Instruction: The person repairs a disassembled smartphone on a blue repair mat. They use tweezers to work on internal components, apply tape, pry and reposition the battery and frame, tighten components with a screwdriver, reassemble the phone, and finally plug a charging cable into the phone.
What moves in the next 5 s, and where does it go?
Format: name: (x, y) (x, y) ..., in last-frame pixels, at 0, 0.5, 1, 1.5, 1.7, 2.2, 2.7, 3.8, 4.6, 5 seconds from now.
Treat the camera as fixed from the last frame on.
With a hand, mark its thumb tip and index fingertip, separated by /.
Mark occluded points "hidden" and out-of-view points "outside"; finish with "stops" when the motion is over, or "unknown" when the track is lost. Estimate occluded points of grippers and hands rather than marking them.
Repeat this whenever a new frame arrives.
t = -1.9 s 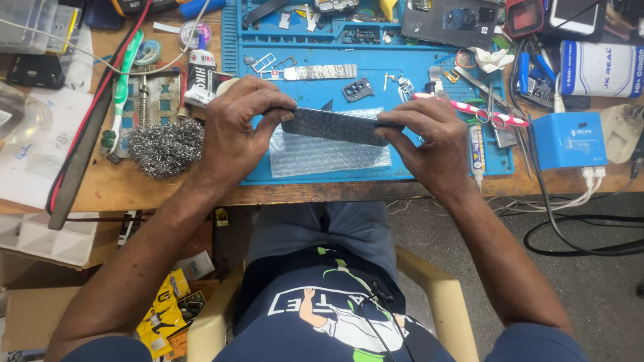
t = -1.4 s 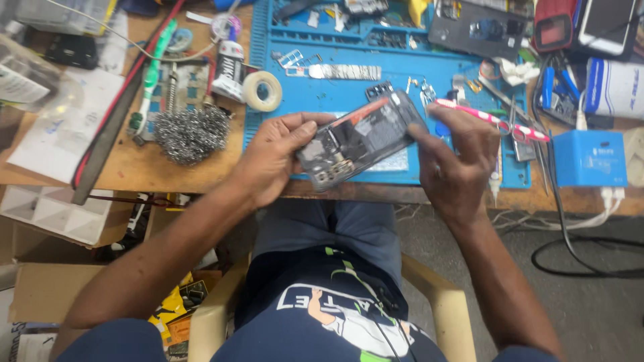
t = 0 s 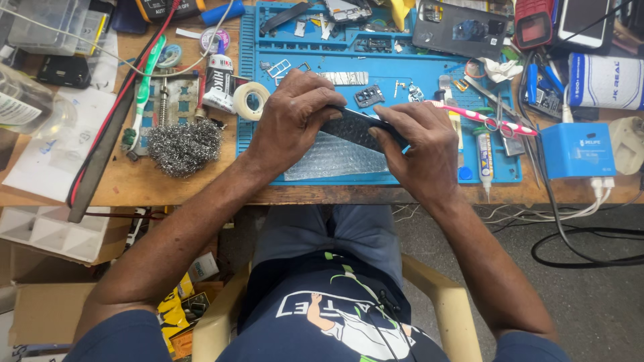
black smartphone with open back: (360, 129) (340, 122) (352, 126) (356, 142) (364, 149) (360, 128) (368, 136) (327, 112) (336, 118) (341, 123)
small metal scissors: (499, 118) (499, 118) (499, 118) (499, 118) (499, 118) (499, 118) (499, 118) (502, 118) (548, 64) hidden
left hand: (339, 116)/(342, 103) (329, 109)/(332, 94) (322, 108)/(331, 94) (314, 146)/(321, 139) (305, 127)/(314, 101) (342, 146)/(356, 124) (353, 142)/(364, 132) (286, 117)/(313, 97) (287, 121)/(325, 99) (293, 121)/(332, 105)
right hand: (374, 131)/(376, 112) (360, 120)/(359, 104) (382, 132)/(386, 113) (401, 154)/(405, 146) (420, 155)/(419, 161) (402, 123)/(402, 92) (385, 119)/(385, 105) (481, 141)/(482, 128) (525, 88)/(525, 79) (502, 92)/(499, 94)

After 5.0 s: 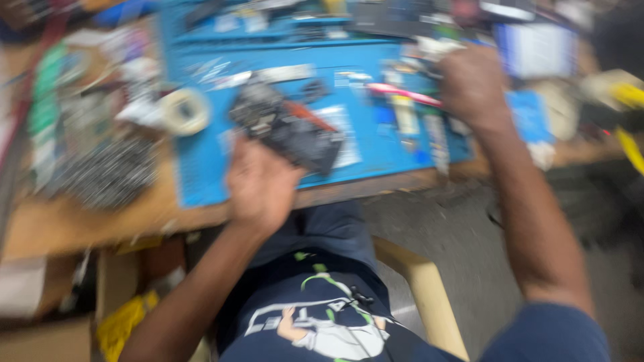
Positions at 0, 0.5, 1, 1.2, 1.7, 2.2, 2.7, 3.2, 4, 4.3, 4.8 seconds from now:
silver metal tweezers: (427, 76) (420, 71) (428, 42) (337, 79) (329, 77) (324, 80) (317, 74) (286, 75) (422, 51) (465, 89) (459, 103)
left hand: (235, 130)/(276, 107) (234, 126)/(286, 99) (233, 125)/(284, 98) (232, 126)/(287, 100) (231, 126)/(289, 100) (232, 127)/(289, 101) (295, 136)/(282, 104) (295, 134)/(283, 100) (263, 131)/(271, 116) (267, 134)/(273, 109) (260, 141)/(291, 119)
right hand: (443, 72)/(440, 75) (445, 76)/(438, 66) (442, 35)/(451, 17) (352, 69)/(362, 50) (334, 70)/(347, 48) (328, 73)/(342, 50) (306, 113)/(311, 64) (276, 122)/(278, 75) (431, 67)/(424, 30) (475, 92)/(477, 76) (338, 171)/(327, 143)

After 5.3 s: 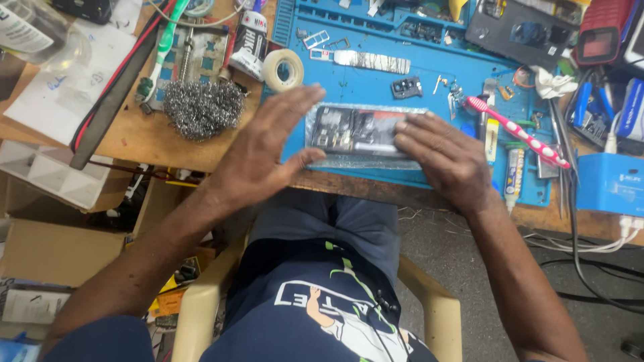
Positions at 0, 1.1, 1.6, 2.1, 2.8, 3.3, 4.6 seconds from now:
pink and white toothbrush: (518, 133) (518, 133) (518, 133) (518, 133) (509, 122) (518, 129) (512, 120)
left hand: (322, 158)/(318, 93) (355, 186)/(373, 127) (310, 153)/(315, 94) (310, 162)/(319, 101) (311, 173)/(323, 134) (308, 185)/(321, 135) (286, 138)/(280, 98)
right hand: (410, 149)/(399, 136) (427, 98)/(413, 80) (432, 94)/(421, 90) (438, 123)/(436, 103) (521, 136)/(532, 116) (540, 132)/(542, 122) (404, 51)/(448, 1)

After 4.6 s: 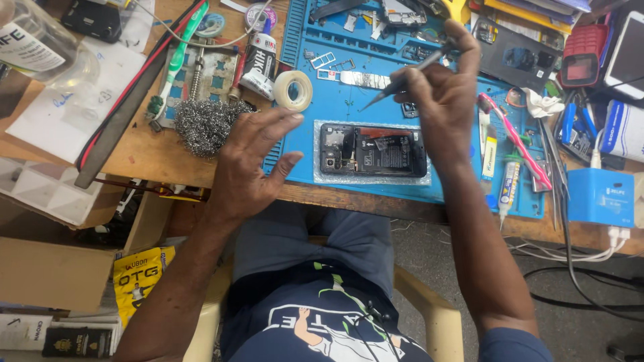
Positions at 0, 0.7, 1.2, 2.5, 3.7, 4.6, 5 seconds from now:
black precision screwdriver: (408, 77) (396, 94) (384, 110) (360, 131) (352, 132) (504, 95) (500, 103)
small black camera cover: (410, 109) (410, 109) (410, 109) (410, 109) (410, 109) (410, 109) (421, 101)
left hand: (302, 155)/(299, 117) (321, 175)/(324, 146) (324, 180)/(324, 153) (323, 182)/(319, 121) (280, 230)/(296, 213) (325, 191)/(334, 156) (311, 169)/(316, 134)
right hand: (412, 73)/(454, 29) (395, 98)/(432, 54) (384, 112)/(416, 73) (344, 143)/(355, 111) (347, 145)/(344, 99) (493, 104)/(509, 71) (428, 111)/(416, 100)

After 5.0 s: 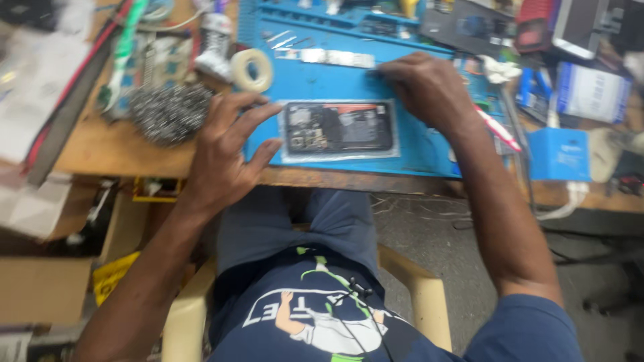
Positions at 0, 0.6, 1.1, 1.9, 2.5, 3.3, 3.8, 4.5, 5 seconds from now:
small black camera cover: (382, 72) (344, 86) (333, 94) (305, 95) (315, 126) (310, 136) (309, 139) (313, 130) (313, 130)
left hand: (278, 144)/(277, 107) (330, 76)/(333, 64) (314, 95)/(313, 93) (296, 112)/(291, 95) (272, 129)/(278, 111) (292, 146)/(294, 131) (299, 144)/(287, 130) (288, 174)/(301, 145) (294, 187)/(309, 140)
right hand: (390, 82)/(377, 72) (361, 99)/(355, 79) (354, 82)/(348, 72) (307, 92)/(302, 77) (322, 124)/(316, 116) (317, 137)/(314, 125) (322, 147)/(320, 131) (331, 163)/(320, 139) (517, 106)/(523, 82)

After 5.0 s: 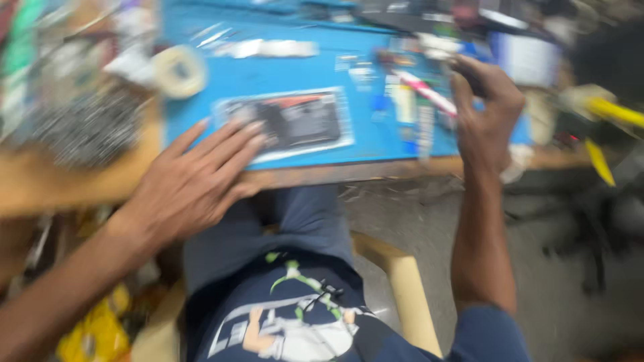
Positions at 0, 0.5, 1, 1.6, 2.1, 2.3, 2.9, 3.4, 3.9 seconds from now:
black precision screwdriver: (394, 60) (394, 60) (425, 28) (293, 39) (304, 62) (303, 72) (303, 72) (287, 87) (271, 80)
left hand: (247, 190)/(254, 139) (262, 201)/(257, 133) (274, 196)/(255, 131) (274, 189)/(256, 132) (272, 189)/(255, 132) (270, 187)/(256, 134) stops
right hand: (456, 79)/(457, 55) (424, 91)/(426, 79) (416, 55)/(433, 5) (287, 57)/outside (289, 74)/(331, 11) (292, 79)/(332, 24) (288, 82)/(328, 27) (281, 106)/(293, 55) (266, 93)/(266, 43)

